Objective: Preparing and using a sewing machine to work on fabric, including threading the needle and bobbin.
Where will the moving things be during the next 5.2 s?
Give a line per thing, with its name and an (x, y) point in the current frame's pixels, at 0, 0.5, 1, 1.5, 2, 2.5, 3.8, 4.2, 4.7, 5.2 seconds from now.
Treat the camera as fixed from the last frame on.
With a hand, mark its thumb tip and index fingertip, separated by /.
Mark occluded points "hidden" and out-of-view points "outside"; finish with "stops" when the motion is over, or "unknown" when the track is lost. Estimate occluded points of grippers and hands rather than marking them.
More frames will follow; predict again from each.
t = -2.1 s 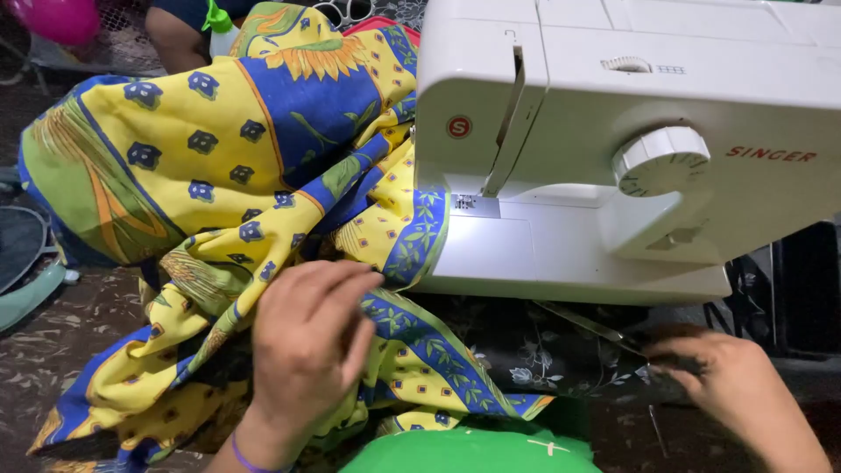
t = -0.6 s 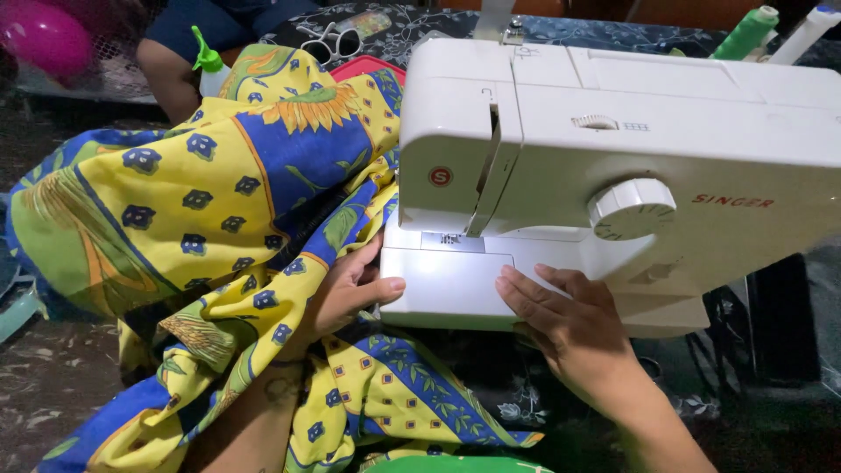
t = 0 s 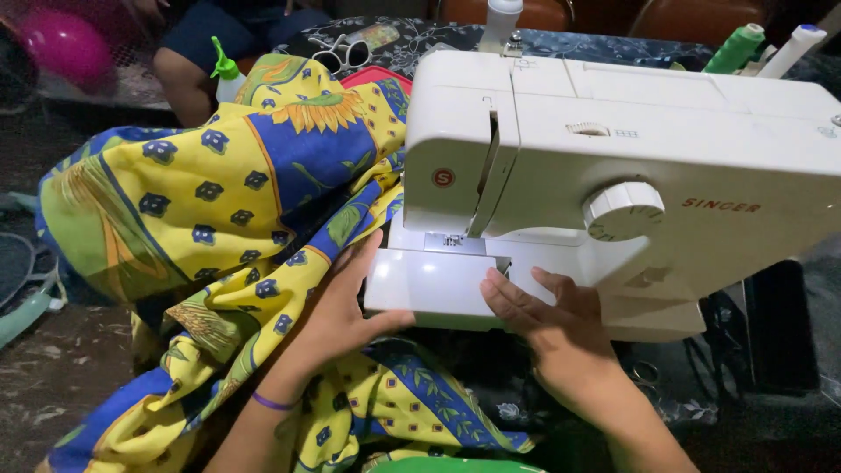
white plastic accessory tray: (431, 284) (402, 287) (266, 271) (297, 270) (314, 320) stops
white hinged bobbin cover: hidden hidden (440, 263) (440, 263) (440, 263) (440, 263) (444, 291) (460, 323) stops
left hand: (410, 315)/(375, 232) (318, 298)/(342, 229) (243, 347)/(173, 255) (304, 318)/(236, 253) (420, 316)/(419, 288) (360, 228)/(372, 208) (393, 284)/(407, 282) (422, 288)/(439, 288) (428, 274)/(438, 286) (438, 273)/(440, 286)
right hand: (560, 335)/(488, 292) (549, 332)/(489, 293) (537, 330)/(491, 301) (523, 327)/(490, 302) (523, 327)/(490, 302) (521, 327)/(492, 303) (462, 326)/(454, 299) (469, 338)/(459, 298) (470, 360)/(460, 297) (466, 342)/(459, 299)

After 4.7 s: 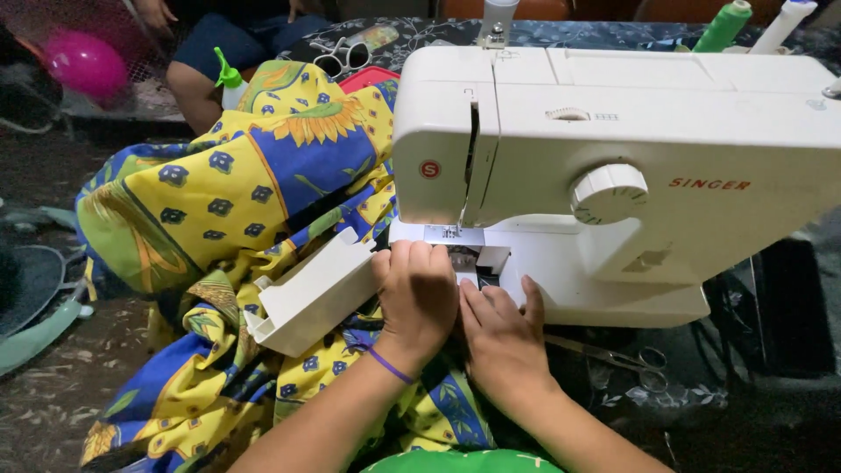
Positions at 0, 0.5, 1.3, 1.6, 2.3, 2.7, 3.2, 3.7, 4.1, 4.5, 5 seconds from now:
metal bobbin case: hidden hidden (474, 360) (471, 357) (449, 336) (459, 338) (473, 341) stops
left hand: (429, 267)/(439, 278) (439, 266)/(442, 278) (453, 358)/(474, 339) (473, 370)/(481, 338) (440, 344)/(447, 327) (466, 341)/(473, 327) (496, 198)/(478, 151) (527, 50)/(496, 31) (552, 41)/(497, 43) (493, 35)/(501, 28) (542, 347)/(531, 367)
right hand: (475, 351)/(461, 289) (468, 332)/(461, 290) (484, 349)/(465, 343) (479, 348)/(463, 335) (503, 346)/(486, 331) (520, 359)/(500, 342) (505, 372)/(489, 358) (504, 387)/(481, 375) (505, 386)/(485, 377) (508, 389)/(487, 381) (511, 385)/(497, 369)

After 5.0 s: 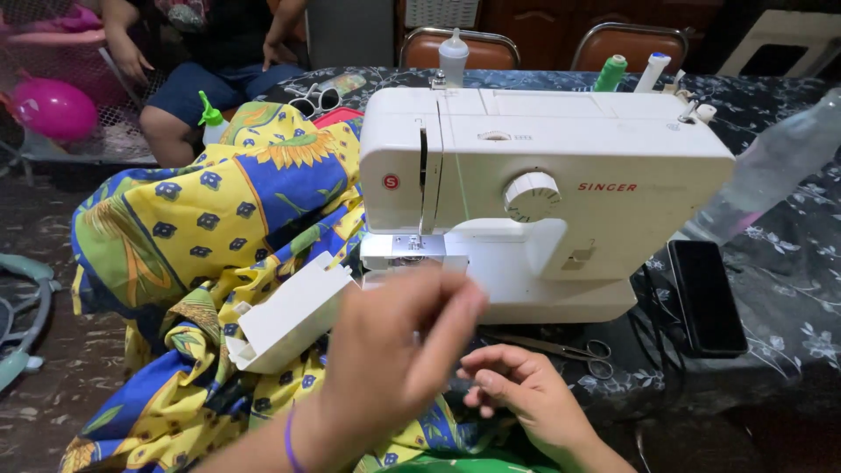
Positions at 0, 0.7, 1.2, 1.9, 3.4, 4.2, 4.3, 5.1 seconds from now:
small clear bobbin: hidden (474, 373) (455, 381) (453, 382) (448, 377) (453, 370) stops
green thread strand: (464, 204) (455, 265) (453, 271) (456, 262) (450, 266) (452, 257) (452, 257) (454, 242)
left hand: (475, 296)/(472, 319) (447, 406)/(445, 396) (448, 410)/(451, 393) (440, 371)/(445, 370) (428, 434)/(442, 405) (437, 352)/(441, 357) (440, 347)/(443, 352) (446, 402)/(456, 383)
right hand: (475, 376)/(463, 365) (485, 370)/(466, 343) (469, 372)/(453, 364) (456, 400)/(449, 364) (453, 393)/(448, 364) (459, 385)/(452, 354) (458, 384)/(454, 353) (460, 385)/(468, 366)

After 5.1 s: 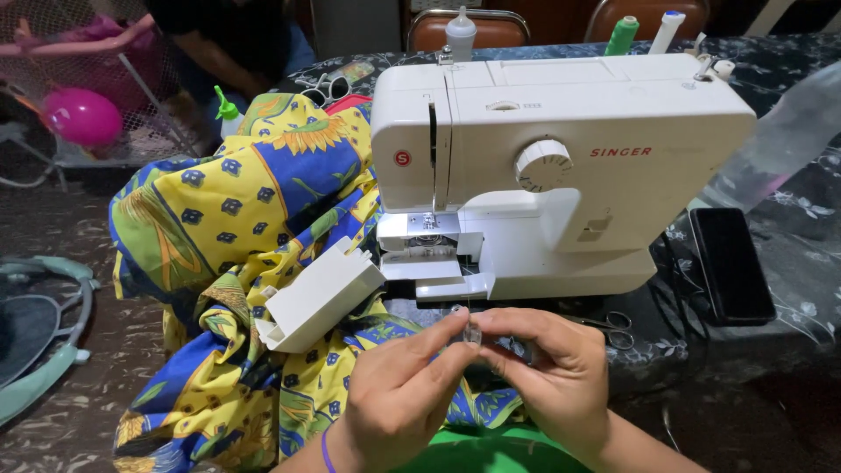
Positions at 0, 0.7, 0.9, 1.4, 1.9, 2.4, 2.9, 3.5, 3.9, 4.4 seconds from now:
small clear bobbin: (472, 335) (475, 333) (474, 333) (489, 338) (491, 330) (493, 321) (487, 327) (494, 331) (511, 322) hidden
green thread strand: (464, 210) (465, 197) (464, 193) (465, 178) (467, 179) (471, 175) (468, 178) (472, 180) stops
left hand: (462, 361)/(470, 344) (459, 356)/(465, 344) (456, 339)/(463, 327) (470, 309)/(482, 317) (501, 311)/(492, 327) (488, 335)/(489, 333) (459, 339)/(475, 337) (469, 323)/(483, 319) (499, 302)/(499, 312) (512, 302)/(510, 309)
right hand: (476, 349)/(483, 330) (489, 347)/(495, 328) (491, 348)/(490, 324) (496, 342)/(495, 291) (487, 338)/(478, 288) (502, 332)/(499, 289) (494, 350)/(495, 296) (494, 351)/(491, 327) (517, 336)/(517, 290) (507, 349)/(520, 272)

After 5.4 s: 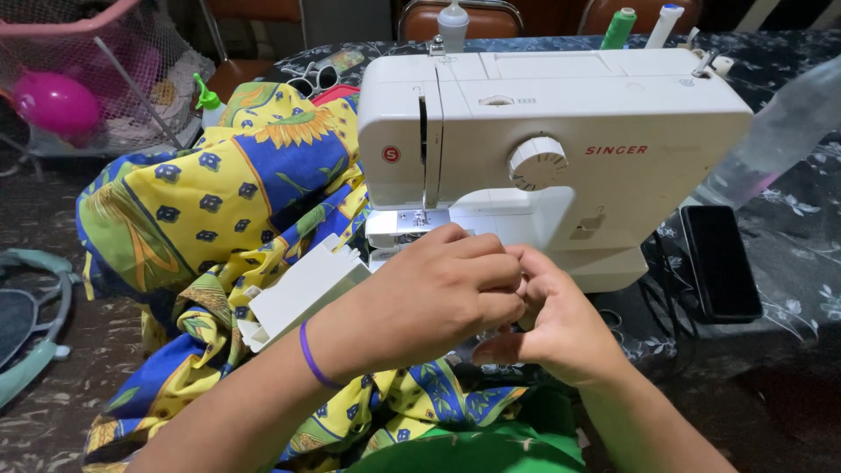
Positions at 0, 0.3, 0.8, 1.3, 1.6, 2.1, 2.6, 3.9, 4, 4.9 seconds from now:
small clear bobbin: hidden (482, 329) (487, 320) hidden hidden hidden hidden (706, 64) stops
green thread strand: (463, 164) (462, 164) (462, 164) (460, 172) (459, 170) (474, 121) (644, 71) (626, 69) stops
left hand: (505, 306)/(521, 310) (498, 309)/(502, 303) (477, 281)/(484, 291) (490, 314)/(475, 337) (478, 331)/(479, 332) (537, 266)/(568, 255) (552, 54)/(526, 83) (546, 75)/(541, 93) stops
right hand: (472, 357)/(476, 266) (468, 351)/(480, 269) (477, 327)/(498, 263) (486, 340)/(496, 275) (486, 337)/(484, 321) (593, 318)/(597, 285) (728, 26)/(730, 30) (763, 51)/(716, 20) (746, 41)/(694, 35) (713, 52)/(688, 70)

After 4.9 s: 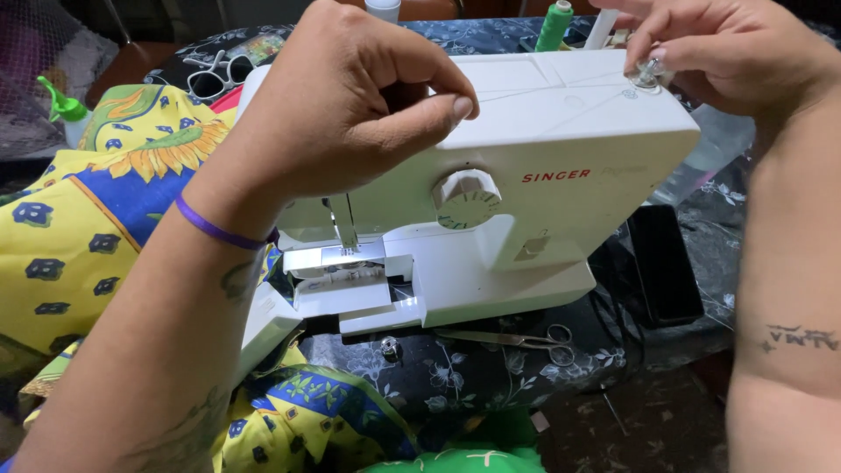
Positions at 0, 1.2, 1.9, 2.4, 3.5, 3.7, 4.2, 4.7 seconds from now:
left hand: (465, 100)/(465, 119) (470, 100)/(465, 116) (462, 104)/(464, 118) (464, 109)/(461, 119) (460, 107)/(464, 116) (468, 114)/(478, 86) (477, 110)/(482, 70) (456, 90)/(383, 99)
right hand: (656, 54)/(631, 74) (683, 66)/(679, 63) (651, 59)/(637, 61) (765, 68)/(721, 61) (743, 220)/(704, 209) (736, 225)/(702, 215) (686, 249)/(664, 239) (503, 364)/(503, 355)

